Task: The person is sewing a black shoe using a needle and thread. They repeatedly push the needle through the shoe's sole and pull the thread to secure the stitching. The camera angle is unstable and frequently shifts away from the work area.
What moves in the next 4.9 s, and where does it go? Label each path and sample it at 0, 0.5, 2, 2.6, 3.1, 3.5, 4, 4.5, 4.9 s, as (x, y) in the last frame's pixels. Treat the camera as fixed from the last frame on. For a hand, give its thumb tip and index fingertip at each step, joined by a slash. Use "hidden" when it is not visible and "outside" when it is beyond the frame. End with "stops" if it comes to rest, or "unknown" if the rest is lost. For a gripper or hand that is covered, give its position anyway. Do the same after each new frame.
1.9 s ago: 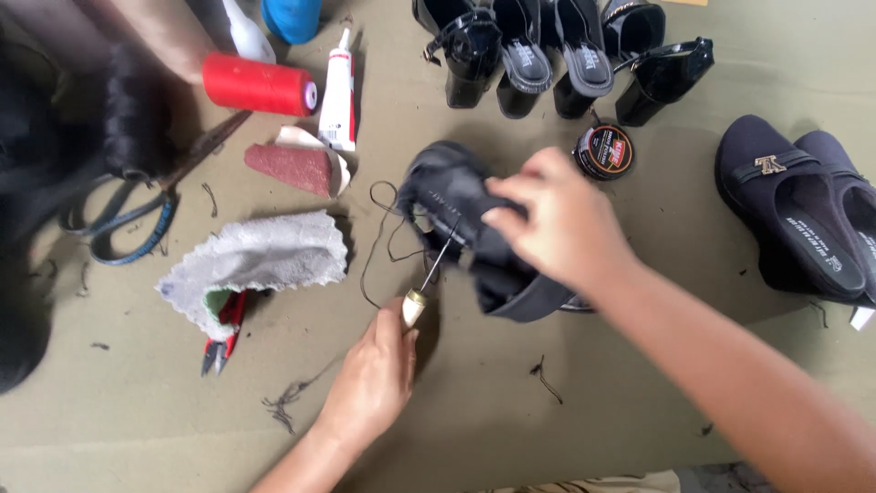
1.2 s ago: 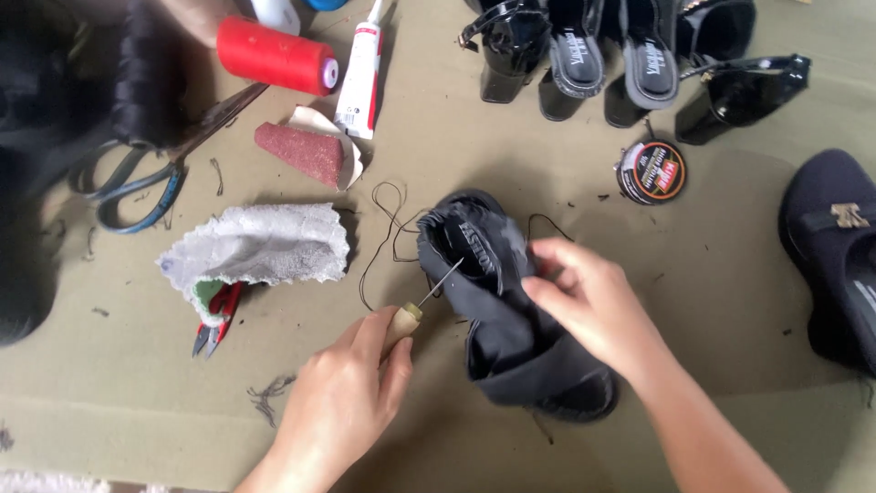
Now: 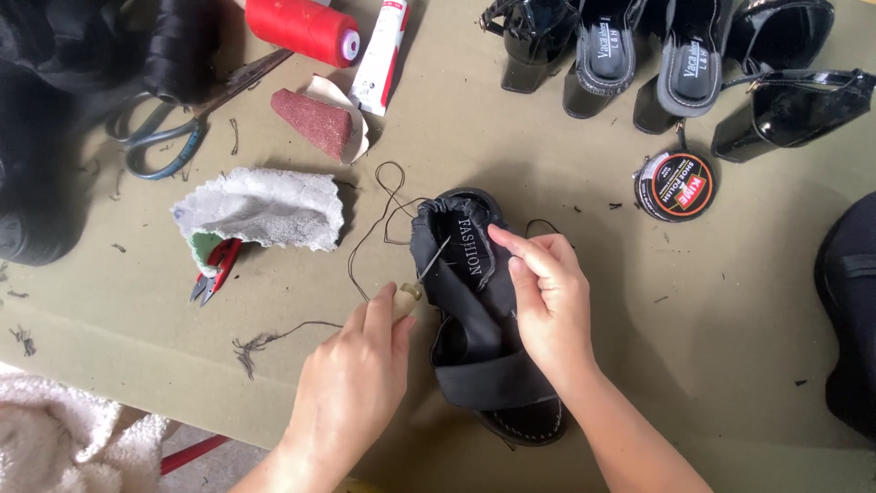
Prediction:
wooden-handled sewing awl: (412, 292) (407, 251) hidden (348, 295) (475, 377) (465, 373) (455, 379) (452, 382) (449, 387)
length of black thread: (382, 222) (390, 207) hidden (405, 284) (370, 287) stops
left hand: (408, 326)/(387, 290) (384, 270)/(386, 237) unknown
right hand: (518, 259)/(493, 231) (537, 269)/(484, 255) (539, 263)/(503, 266) (540, 256)/(529, 237) (522, 253)/(495, 231) (503, 263)/(523, 264) (506, 262)/(503, 249) (507, 255)/(506, 255) (551, 243)/(544, 232)

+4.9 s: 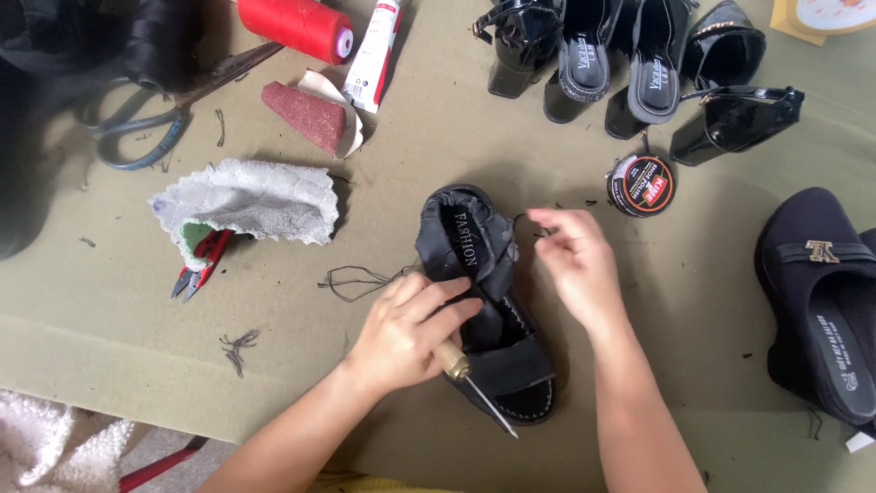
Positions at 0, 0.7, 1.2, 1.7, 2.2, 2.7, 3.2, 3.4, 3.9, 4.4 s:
black strappy sandal: (483, 304) (490, 297) (480, 289) (479, 286) (483, 280) stops
wooden-handled sewing awl: (458, 368) (507, 354) (502, 359) (506, 355) (507, 353) (507, 354) (512, 350) stops
length of black thread: (361, 281) (361, 281) (361, 281) (361, 281) (361, 281) (361, 281) (361, 281) (374, 280) (537, 222) (524, 236)
left hand: (455, 315)/(475, 309) (500, 318)/(505, 304) (495, 324)/(516, 296) (489, 317)/(514, 290) (493, 315)/(515, 287) (481, 316)/(514, 289) (500, 310)/(519, 288) (500, 310)/(518, 288) (494, 309)/(517, 288) (505, 305)/(518, 288)
right hand: (540, 237)/(532, 227) (519, 260)/(513, 239) (512, 257)/(507, 251) (529, 247)/(519, 237) (530, 245)/(522, 244) (509, 253)/(511, 256) (522, 259)/(514, 250) (512, 257)/(509, 257) (554, 242)/(547, 231) (512, 250)/(524, 256)

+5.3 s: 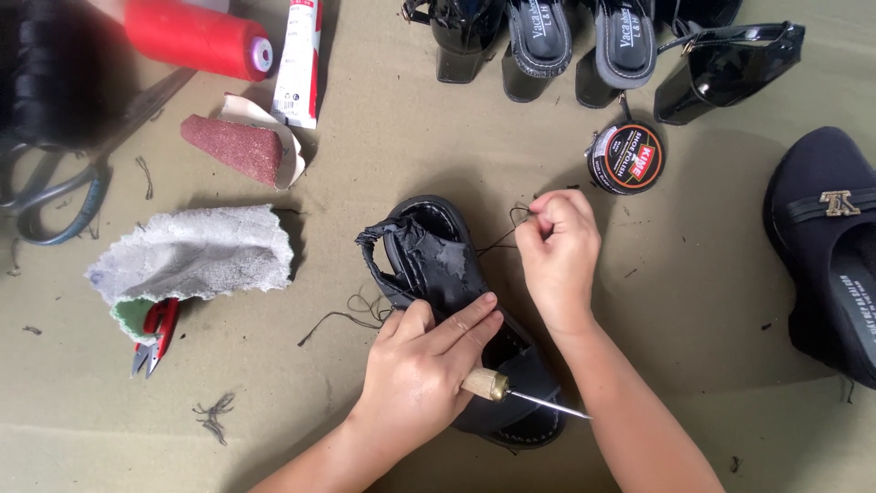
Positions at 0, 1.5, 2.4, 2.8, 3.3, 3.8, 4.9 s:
black strappy sandal: (460, 310) (465, 334) (470, 324) (471, 322) (470, 321) (473, 322) (457, 325)
wooden-handled sewing awl: (500, 388) (394, 324) (403, 294) (415, 282) (416, 273) (391, 275) (332, 221)
length of black thread: (504, 236) (561, 245) (591, 236) (591, 236) (591, 236) (591, 236) (554, 252)
left hand: (476, 337)/(495, 316) (394, 309)/(402, 280) (414, 299)/(409, 268) (407, 302)/(399, 302) (425, 290)/(409, 283) (410, 294)/(405, 311) (353, 267)/(357, 271)
right hand: (539, 226)/(546, 241) (655, 192)/(640, 184) (488, 324)/(531, 248) (489, 322)/(528, 246) (490, 320)/(527, 246) (492, 320)/(529, 244) (502, 269)/(500, 278)

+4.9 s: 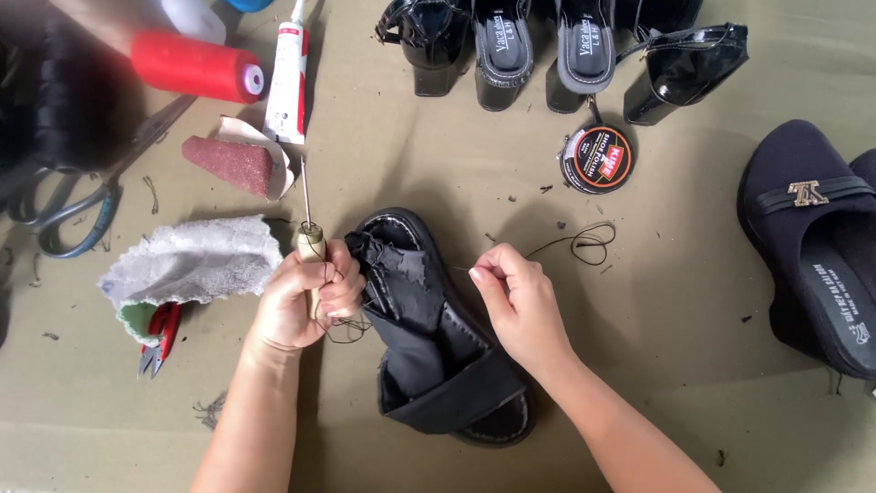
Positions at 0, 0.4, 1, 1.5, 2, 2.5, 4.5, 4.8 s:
black strappy sandal: (434, 329) (421, 341) (416, 341) (406, 353) (405, 357) (363, 357) (351, 357) (347, 357)
wooden-handled sewing awl: (311, 233) (307, 240) (317, 238) (307, 238) (277, 227) (257, 229) (271, 237) (253, 227)
length of black thread: (527, 256) (540, 274) (538, 277) (464, 289) (468, 291) (419, 299) (380, 345) (433, 367)
left hand: (331, 275)/(336, 279) (334, 278)/(338, 282) (334, 286)/(331, 287) (325, 278)/(330, 283) (317, 260)/(322, 262) (291, 241)/(296, 247) (313, 260)/(316, 218) (299, 249)/(294, 210)
right hand: (476, 274)/(474, 283) (414, 350)/(455, 273) (420, 336)/(445, 280) (472, 288)/(477, 293) (486, 292)/(496, 299) (448, 326)/(458, 335) outside unknown

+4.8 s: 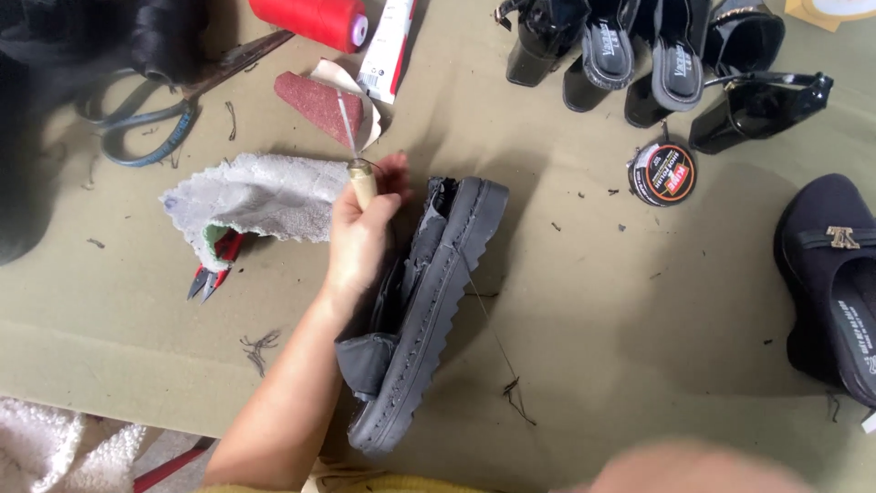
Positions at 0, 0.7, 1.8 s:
black strappy sandal: (422, 312) (514, 323) (522, 319)
wooden-handled sewing awl: (359, 168) (440, 326) (422, 313)
length of black thread: (495, 337) (419, 267) (415, 271)
left hand: (398, 199)/(399, 161) (469, 364)/(454, 289) (423, 328)/(419, 301)

